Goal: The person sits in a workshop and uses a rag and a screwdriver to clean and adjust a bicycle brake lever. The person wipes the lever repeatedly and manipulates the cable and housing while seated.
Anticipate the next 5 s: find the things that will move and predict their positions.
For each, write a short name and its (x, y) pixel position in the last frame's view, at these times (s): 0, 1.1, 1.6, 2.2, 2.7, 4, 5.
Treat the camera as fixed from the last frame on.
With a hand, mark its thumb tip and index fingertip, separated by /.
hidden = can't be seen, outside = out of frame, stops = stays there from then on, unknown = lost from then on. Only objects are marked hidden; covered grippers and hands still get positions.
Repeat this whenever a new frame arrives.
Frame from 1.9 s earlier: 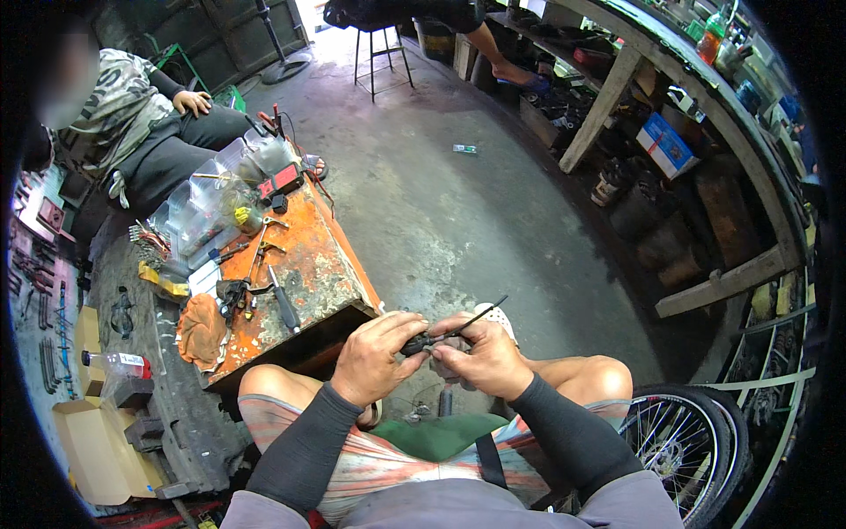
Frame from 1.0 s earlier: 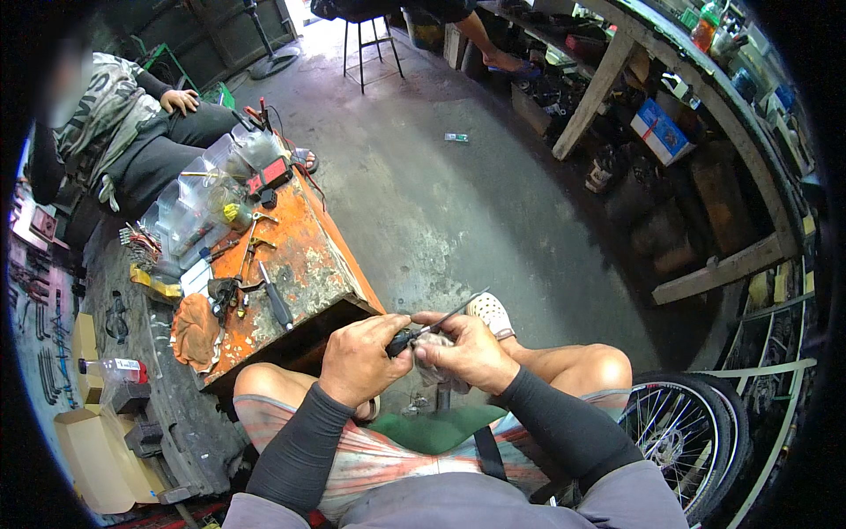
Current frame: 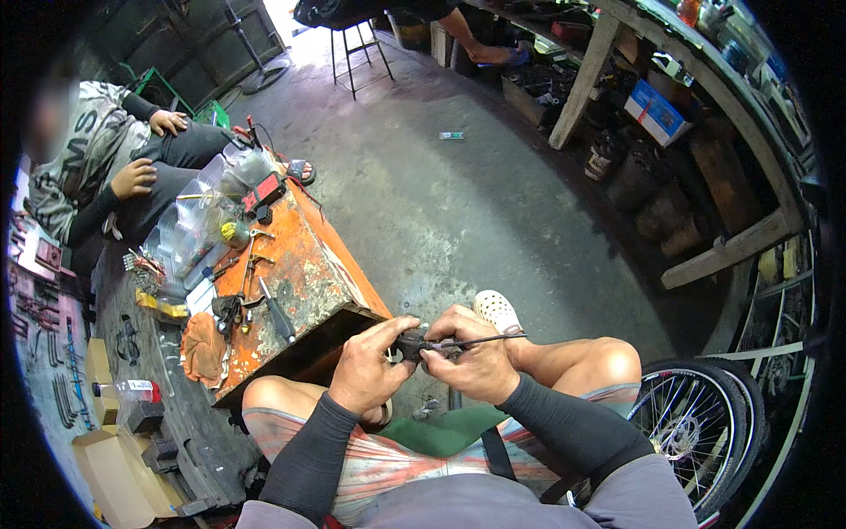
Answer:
black bicycle brake lever with cable: (410, 346) (405, 337) (392, 326) (397, 321) (405, 315) stops
dirty grey rag: (443, 354) (441, 353) (439, 378) (440, 374) (443, 364) (442, 370) (441, 374)
left hand: (411, 359)/(414, 322) (398, 350)/(401, 312) (388, 341)/(369, 288) (394, 337)/(368, 289) (405, 339)/(375, 290) (412, 349)/(394, 292) (393, 336)/(381, 298)
right hand: (428, 355)/(433, 339) (425, 351)/(429, 336) (426, 339)/(424, 324) (431, 337)/(428, 318) (441, 318)/(436, 309) (445, 312)/(416, 304) (430, 340)/(418, 296)

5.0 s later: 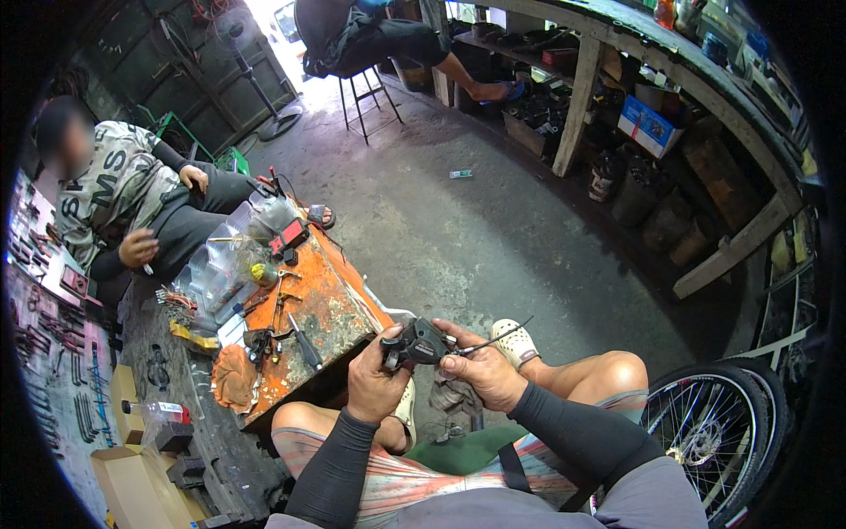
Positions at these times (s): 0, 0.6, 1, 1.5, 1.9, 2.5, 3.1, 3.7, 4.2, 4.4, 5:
dirty grey rag: (455, 393) (453, 388) (458, 391) (458, 390) (460, 386) (459, 384) (463, 381) (461, 383) (460, 382) (460, 382) (478, 360)
left hand: (411, 361)/(399, 327) (409, 358)/(400, 336) (417, 363)/(409, 345) (415, 371)/(416, 364) (401, 355)/(395, 351) (400, 365)/(396, 328) (398, 361)/(396, 328) (402, 363)/(402, 330) (400, 359)/(406, 335) (400, 360)/(403, 333) (411, 370)/(399, 349)
right hand: (442, 361)/(432, 325) (439, 364)/(434, 331) (440, 355)/(435, 329) (452, 343)/(434, 333) (456, 344)/(440, 320) (453, 345)/(441, 321) (466, 336)/(440, 321) (455, 344)/(437, 324) (449, 347)/(440, 325) (449, 351)/(439, 325) (451, 365)/(451, 349)

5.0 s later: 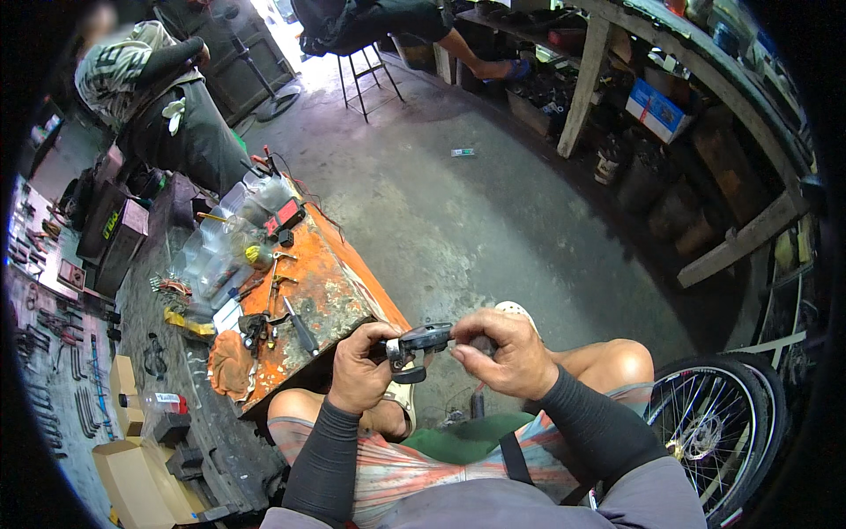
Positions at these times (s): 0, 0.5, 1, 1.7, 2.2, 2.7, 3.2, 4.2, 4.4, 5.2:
black bicycle brake lever with cable: (423, 340) (428, 346) (429, 343) (432, 344) (423, 335) (428, 332) stops
dirty grey rag: (481, 348) hidden hidden hidden hidden (468, 366) hidden hidden hidden hidden
left hand: (410, 357)/(398, 334) (419, 362)/(397, 336) (421, 358)/(403, 334) (416, 354)/(405, 345) (389, 346)/(371, 295) (405, 350)/(386, 326) (418, 369)/(370, 329) (416, 360)/(390, 312) (420, 361)/(395, 325) (399, 344)/(397, 329)
right hand: (453, 353)/(453, 335) (461, 352)/(458, 333) (459, 350)/(462, 333) (452, 364)/(451, 330) (447, 356)/(447, 323) (447, 348)/(448, 324) (445, 356)/(448, 309) (449, 349)/(449, 304) (449, 349)/(451, 306) (447, 353)/(446, 311)

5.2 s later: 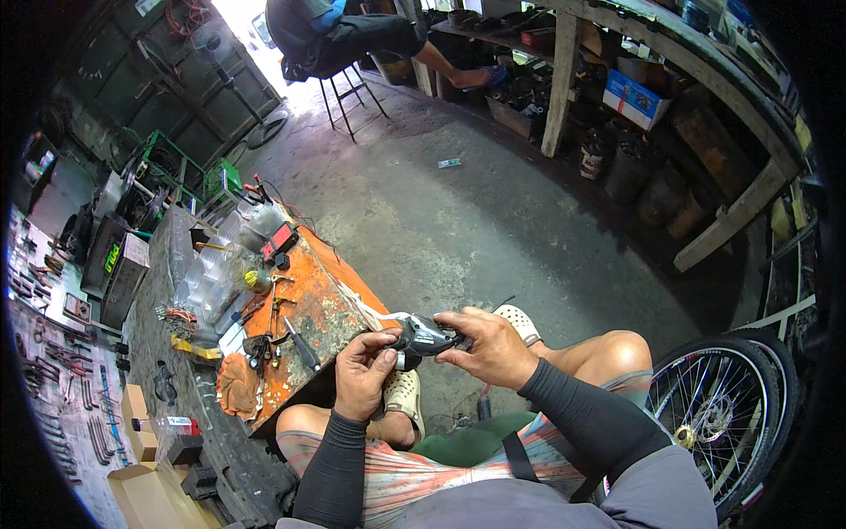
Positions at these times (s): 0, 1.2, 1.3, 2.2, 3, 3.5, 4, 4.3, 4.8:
black bicycle brake lever with cable: (426, 336) (435, 335) (435, 336) (411, 330) (419, 341) (443, 356) (423, 359) (421, 365) (430, 354)
dirty grey rag: hidden (459, 384) (458, 385) (486, 310) (439, 331) (473, 353) (445, 360) (442, 366) (453, 361)
left hand: (395, 353)/(393, 339) (420, 361)/(406, 352) (420, 362)/(407, 352) (395, 345)/(397, 323) (421, 359)/(409, 323) (430, 364)/(405, 324) (422, 355)/(414, 333) (406, 362)/(415, 339) (444, 371)/(436, 354)
right hand: (442, 358)/(438, 318) (429, 357)/(425, 333) (429, 357)/(425, 333) (491, 287)/(486, 274) (432, 340)/(433, 330) (469, 292)/(469, 284) (438, 350)/(434, 332) (434, 350)/(439, 340) (442, 342)/(437, 331)

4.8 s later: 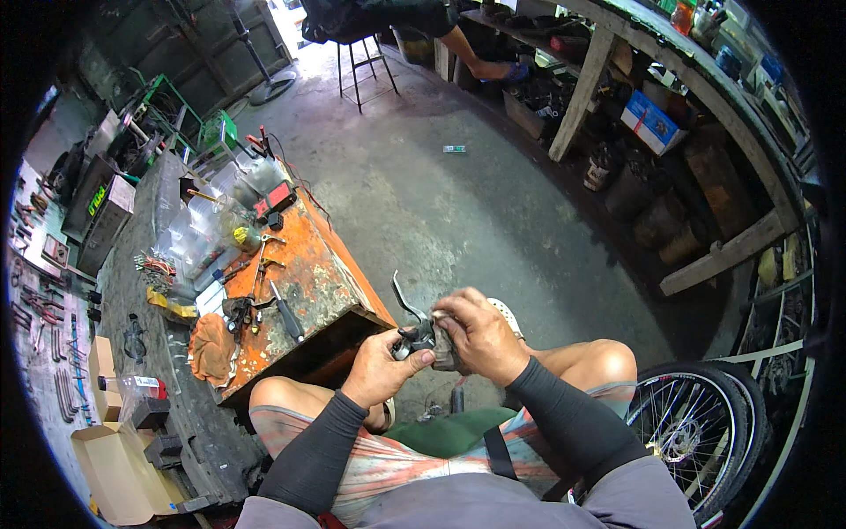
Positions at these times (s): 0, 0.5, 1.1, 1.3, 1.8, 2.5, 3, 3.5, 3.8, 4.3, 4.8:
black bicycle brake lever with cable: (422, 339) (416, 345) (420, 353) (436, 353) (437, 368) (428, 353) (434, 362) (425, 363) (410, 368) (422, 370) (402, 339)
dirty grey rag: (446, 348) (436, 348) (436, 350) (487, 328) (488, 355) (460, 365) (454, 337) (447, 338) (509, 266) (438, 325) (486, 304)
left hand: (434, 357)/(426, 339) (434, 362)/(427, 334) (436, 369)/(432, 350) (438, 371)/(434, 355) (434, 386)/(433, 368) (430, 348)/(406, 317) (448, 366)/(428, 336) (431, 363)/(429, 334) (392, 352)/(428, 336) (427, 367)/(437, 338) (386, 318)/(393, 303)
right hand: (437, 327)/(433, 316) (435, 345)/(436, 324) (442, 341)/(439, 330) (478, 283)/(486, 271) (460, 300)/(464, 296) (436, 326)/(438, 329) (444, 294)/(446, 311) (443, 284)/(445, 317) (545, 231)/(515, 239) (441, 298)/(434, 305) (476, 272)/(465, 297)

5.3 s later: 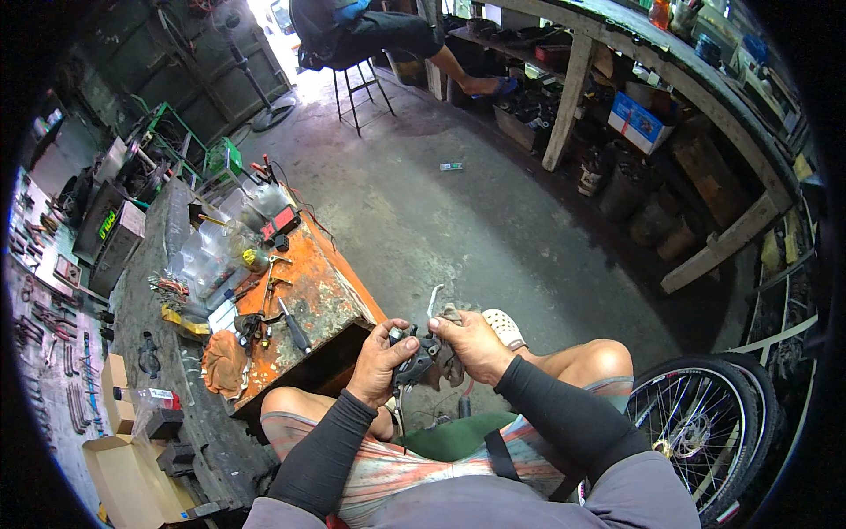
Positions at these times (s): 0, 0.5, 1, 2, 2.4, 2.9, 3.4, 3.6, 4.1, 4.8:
black bicycle brake lever with cable: (416, 357) (401, 349) (393, 346) (397, 343) (399, 340) (422, 346) (419, 336) (423, 341) (428, 322) (389, 338)
dirty grey rag: (446, 357) (446, 350) (451, 346) (450, 347) (449, 348) (447, 336) (450, 347) (451, 341) (452, 342) (442, 337)
left hand: (410, 337)/(407, 325) (382, 315)/(398, 321) (390, 328)/(388, 312) (398, 332)/(379, 307) (417, 348)/(378, 302) (430, 354)/(384, 301) (404, 350)/(399, 313) (407, 351)/(403, 314) (398, 337)/(341, 295) (364, 314)/(380, 312)
right hand: (429, 320)/(427, 328) (439, 316)/(430, 316) (441, 320)/(435, 312) (439, 316)/(435, 312) (435, 324)/(428, 323) (447, 311)/(435, 308) (442, 314)/(432, 298) (434, 324)/(427, 316) (446, 311)/(431, 308) (452, 324)/(444, 307)

